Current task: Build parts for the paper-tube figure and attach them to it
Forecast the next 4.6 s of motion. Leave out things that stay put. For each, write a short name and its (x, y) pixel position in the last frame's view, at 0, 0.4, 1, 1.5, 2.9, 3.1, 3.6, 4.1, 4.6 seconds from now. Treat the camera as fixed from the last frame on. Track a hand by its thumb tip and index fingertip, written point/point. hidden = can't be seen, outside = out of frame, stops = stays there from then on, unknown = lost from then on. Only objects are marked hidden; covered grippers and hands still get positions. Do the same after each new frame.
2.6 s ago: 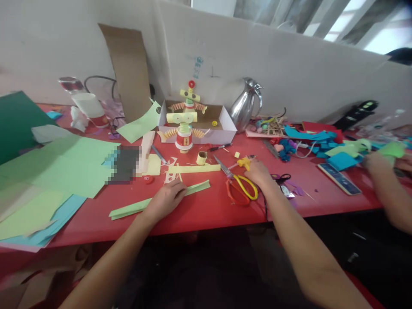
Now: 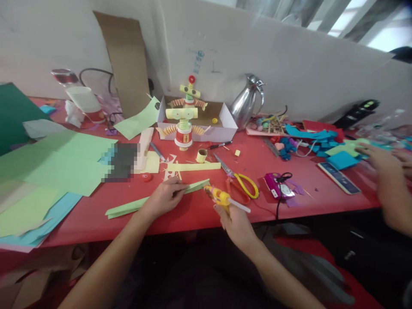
long light green folded paper strip: (156, 199) (156, 198) (157, 199) (158, 199) (173, 198) (172, 198) (173, 194) stops
left hand: (184, 189)/(191, 187) (184, 190)/(191, 187) (183, 193)/(197, 189) (183, 194)/(197, 189) (139, 220)/(150, 209) (134, 221)/(145, 212) (135, 218)/(155, 205) (137, 224)/(157, 206) (131, 226)/(152, 211)

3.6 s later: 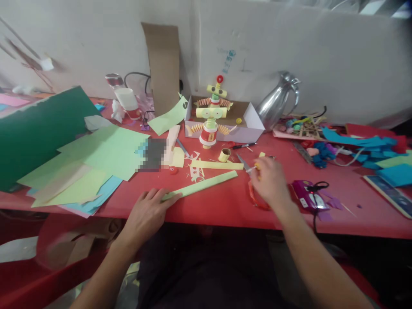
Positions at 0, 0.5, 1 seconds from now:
right hand: (250, 173)/(250, 165) (202, 201)/(202, 184) (208, 198)/(214, 178)

